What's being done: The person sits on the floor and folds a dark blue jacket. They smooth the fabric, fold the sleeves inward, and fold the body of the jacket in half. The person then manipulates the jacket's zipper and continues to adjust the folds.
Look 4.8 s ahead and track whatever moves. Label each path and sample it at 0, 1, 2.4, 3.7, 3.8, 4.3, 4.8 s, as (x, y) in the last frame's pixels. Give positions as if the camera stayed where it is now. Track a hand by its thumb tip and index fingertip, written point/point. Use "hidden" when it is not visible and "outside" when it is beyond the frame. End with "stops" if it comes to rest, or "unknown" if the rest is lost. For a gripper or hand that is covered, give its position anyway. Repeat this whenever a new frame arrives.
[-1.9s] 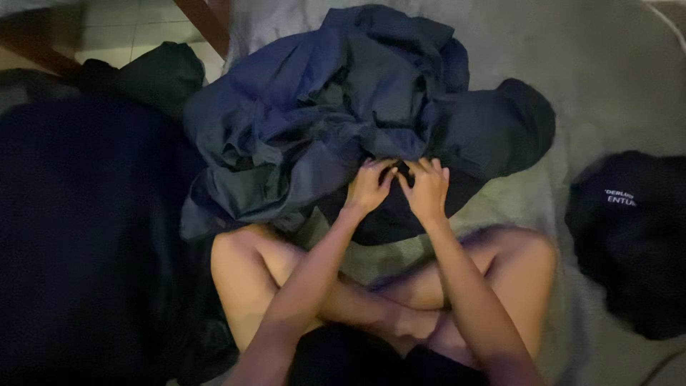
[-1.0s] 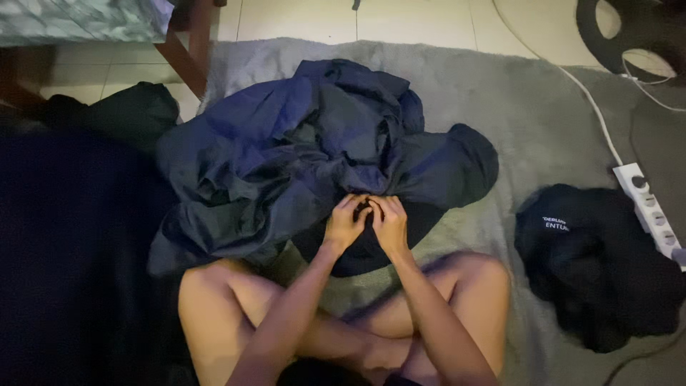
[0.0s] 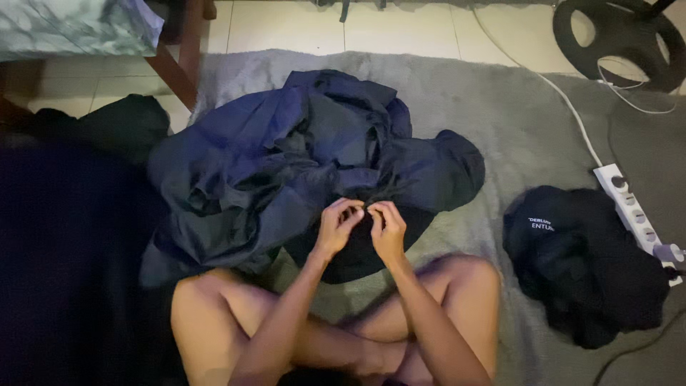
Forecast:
left hand: (362, 212)/(363, 206) (357, 205)/(359, 197) (365, 203)/(360, 208) (370, 214)/(373, 216) (372, 214)/(374, 215) (377, 218)/(379, 219) (306, 186)/(314, 186)
right hand: (370, 207)/(368, 210) (364, 209)/(368, 208) (366, 215)/(374, 210) (374, 204)/(388, 197) (381, 204)/(386, 207) (426, 184)/(426, 195) (439, 182)/(431, 188)

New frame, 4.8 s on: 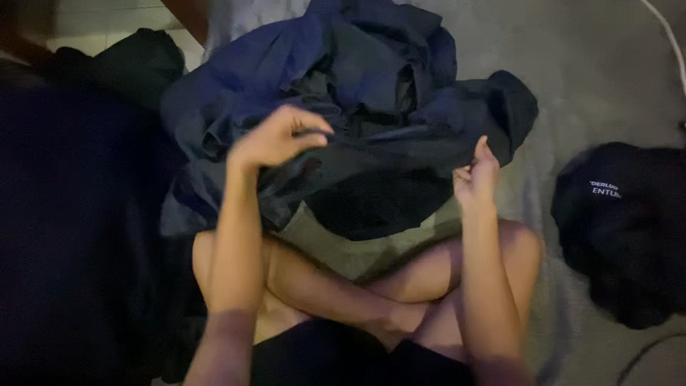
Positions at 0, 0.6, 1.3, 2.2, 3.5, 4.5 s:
dark blue jacket: (336, 118) (339, 117) (320, 83) (321, 96) (314, 116) (316, 117)
left hand: (325, 140)/(334, 141) (390, 235)/(366, 167) (335, 109)/(327, 102) (296, 78)/(317, 69) (395, 190)/(386, 183) (384, 185)/(386, 184)
right hand: (483, 139)/(472, 145) (413, 146)/(454, 130) (417, 116)/(435, 105) (512, 136)/(503, 115) (394, 189)/(392, 178) (401, 182)/(403, 180)

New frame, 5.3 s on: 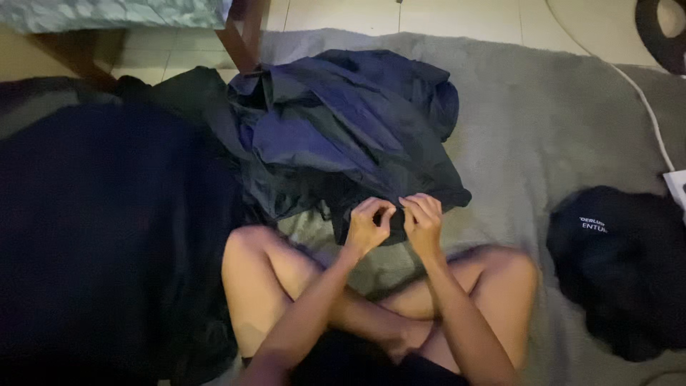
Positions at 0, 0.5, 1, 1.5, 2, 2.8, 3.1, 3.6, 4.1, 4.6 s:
left hand: (392, 207)/(393, 209) (358, 191)/(360, 191) (385, 204)/(385, 207) (376, 199)/(375, 204) (377, 196)/(376, 201) (381, 199)/(382, 192) (374, 199)/(383, 197) (381, 196)/(378, 186) (379, 198)/(375, 204) (349, 192)/(350, 199)
right hand: (405, 204)/(401, 200) (449, 194)/(447, 187) (394, 205)/(397, 191) (411, 205)/(414, 193) (397, 192)/(396, 196) (387, 207)/(391, 207) (362, 224)/(377, 229) (394, 199)/(394, 188) (396, 197)/(397, 198) (445, 184)/(445, 187)

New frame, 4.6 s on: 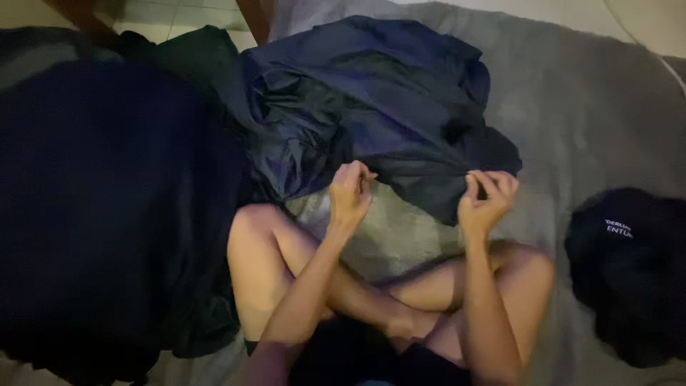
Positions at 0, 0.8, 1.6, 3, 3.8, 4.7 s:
left hand: (365, 176)/(366, 183) (395, 182)/(386, 192) (446, 179)/(411, 148) (358, 189)/(367, 176) (320, 175)/(310, 157) (356, 110)/(357, 81)
right hand: (469, 174)/(469, 177) (423, 186)/(426, 191) (464, 152)/(467, 156) (525, 171)/(523, 169) (495, 197)/(499, 190) (474, 205)/(474, 199)

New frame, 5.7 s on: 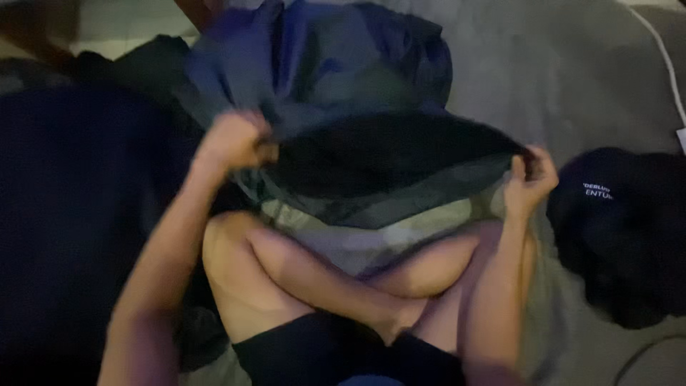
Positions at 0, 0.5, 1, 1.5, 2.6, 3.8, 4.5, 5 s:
dark blue jacket: (338, 118) (319, 112) (317, 111) (322, 111) (321, 113) (324, 114) stops
left hand: (261, 149)/(255, 132) (407, 190)/(396, 177) (400, 186)/(398, 178) (403, 190)/(397, 183) (401, 182)/(399, 185) (387, 172)/(386, 174) (388, 175)/(385, 177) (382, 174)/(380, 175)
right hand: (515, 154)/(526, 148) (406, 189)/(404, 181) (403, 191)/(406, 183) (406, 188)/(405, 182) (403, 187)/(410, 187) (409, 173)/(408, 175) (395, 174)/(397, 173) (401, 173)/(411, 161)

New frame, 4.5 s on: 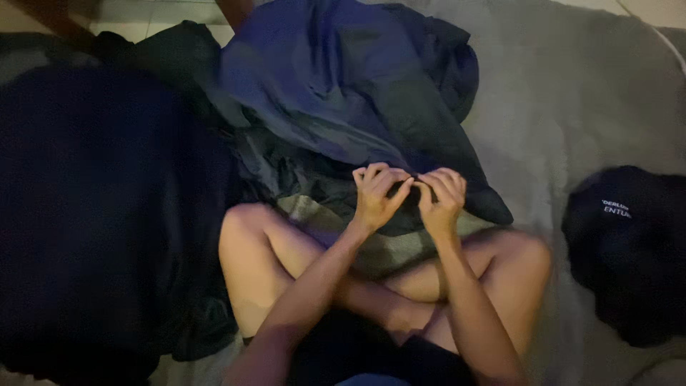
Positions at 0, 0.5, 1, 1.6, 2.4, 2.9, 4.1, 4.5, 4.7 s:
dark blue jacket: (352, 113) (353, 113) (353, 111) (351, 112) (361, 115) (369, 100) (385, 114) (379, 121) (368, 131)
left hand: (411, 178)/(407, 180) (404, 176)/(402, 177) (388, 163)/(386, 166) (384, 161)/(381, 165) (307, 70)/(307, 70) (360, 39)/outside unknown
right hand: (416, 177)/(418, 177) (423, 177)/(434, 166) (452, 169)/(456, 169) (449, 168)/(454, 163) (454, 164)/(451, 160) (504, 142)/(512, 144) (512, 155)/(510, 158) (467, 180)/(475, 169) (454, 191)/(456, 180)

